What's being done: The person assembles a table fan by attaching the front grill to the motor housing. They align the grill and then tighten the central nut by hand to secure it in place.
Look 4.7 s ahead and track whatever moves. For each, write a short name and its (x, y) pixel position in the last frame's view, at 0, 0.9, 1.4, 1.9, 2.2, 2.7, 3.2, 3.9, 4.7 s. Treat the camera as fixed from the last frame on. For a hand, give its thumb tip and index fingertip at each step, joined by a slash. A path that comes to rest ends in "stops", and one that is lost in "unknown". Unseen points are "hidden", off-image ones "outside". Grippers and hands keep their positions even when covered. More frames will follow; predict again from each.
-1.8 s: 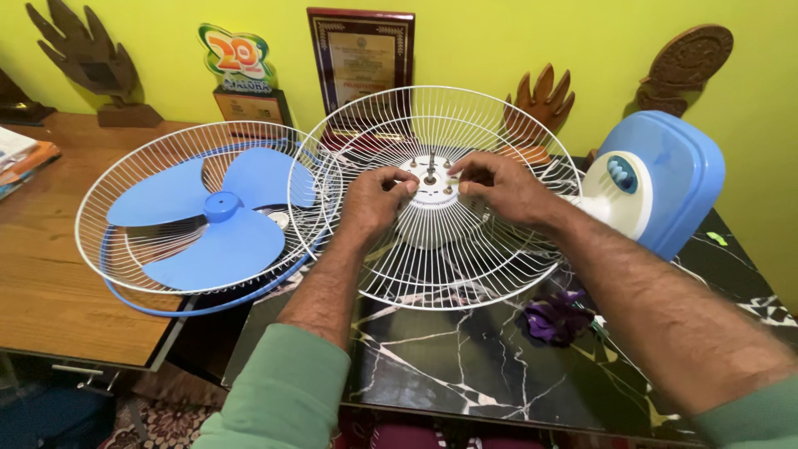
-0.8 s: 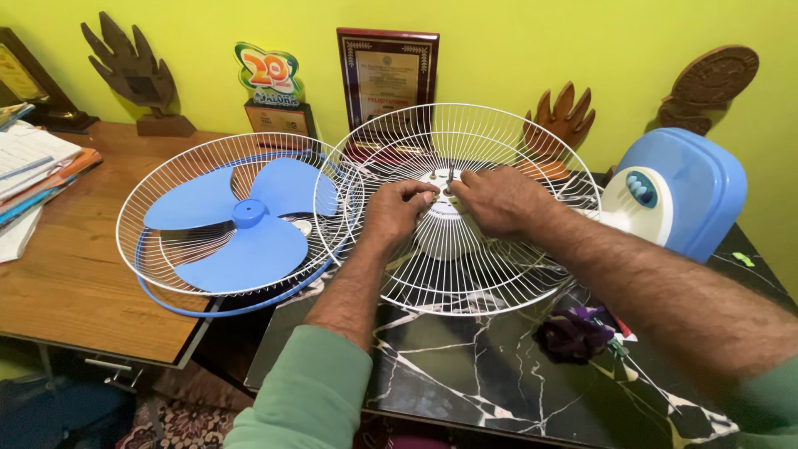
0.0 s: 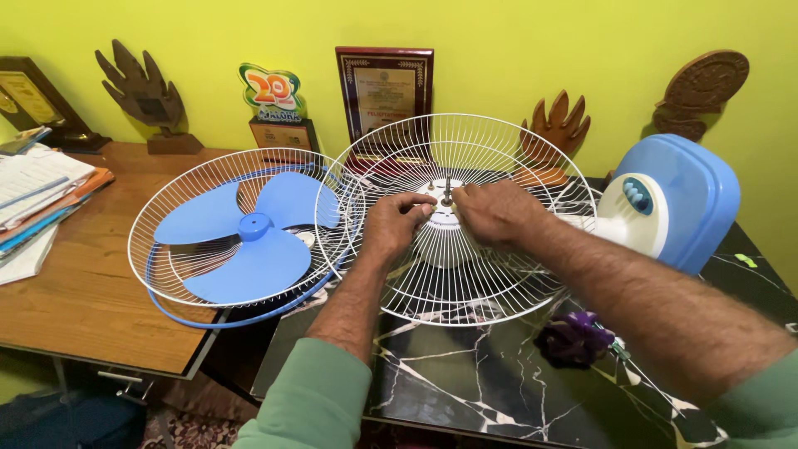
left hand: (431, 211)/(434, 204) (429, 180)/(429, 173) (434, 186)/(433, 182) stops

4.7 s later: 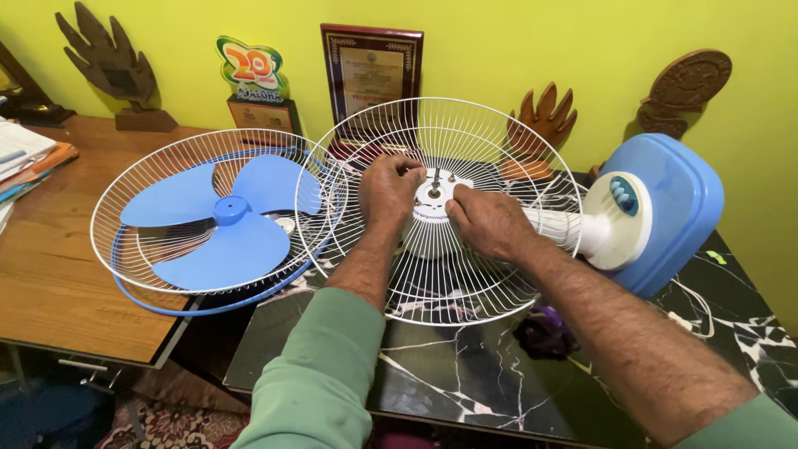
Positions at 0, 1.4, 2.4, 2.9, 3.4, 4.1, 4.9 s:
right hand: (449, 205)/(459, 207) (449, 203)/(460, 206) (450, 203)/(461, 206) (451, 203)/(462, 208) (451, 205)/(462, 210) (449, 207)/(459, 208) (423, 160)/(431, 161)

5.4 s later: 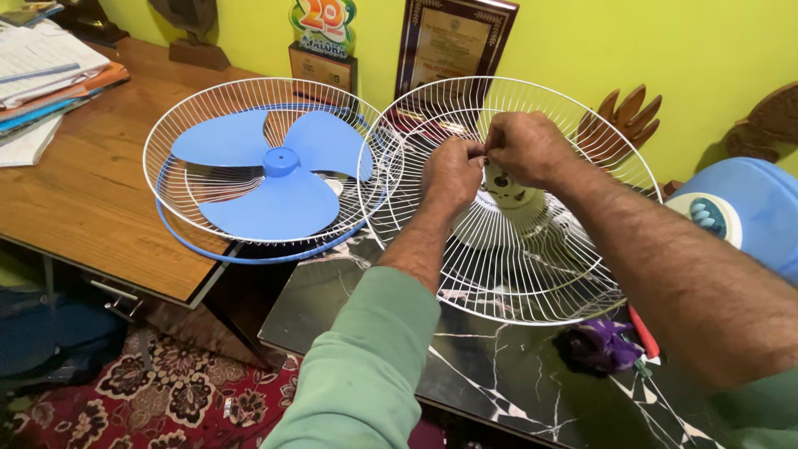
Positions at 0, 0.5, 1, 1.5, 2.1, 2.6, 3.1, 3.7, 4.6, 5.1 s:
small metal screw: (484, 153) (480, 150) (484, 158) (479, 156) (482, 149) (485, 151) (497, 132) (485, 178) stops
left hand: (484, 162)/(484, 157) (479, 169)/(477, 140) (477, 165)/(478, 146) (477, 165)/(477, 141) (477, 172)/(477, 146) (479, 165)/(482, 159) (479, 164)/(482, 149) (479, 175)/(479, 143) (474, 175)/(480, 149) (476, 174)/(483, 152)
right hand: (490, 154)/(495, 151) (493, 159)/(486, 150) (486, 159)/(492, 155) (479, 168)/(500, 164) (484, 172)/(490, 144) (487, 148)/(495, 153) (500, 129)/(497, 133) (494, 181)/(491, 177) (485, 190)/(482, 178) (488, 188)/(487, 181)

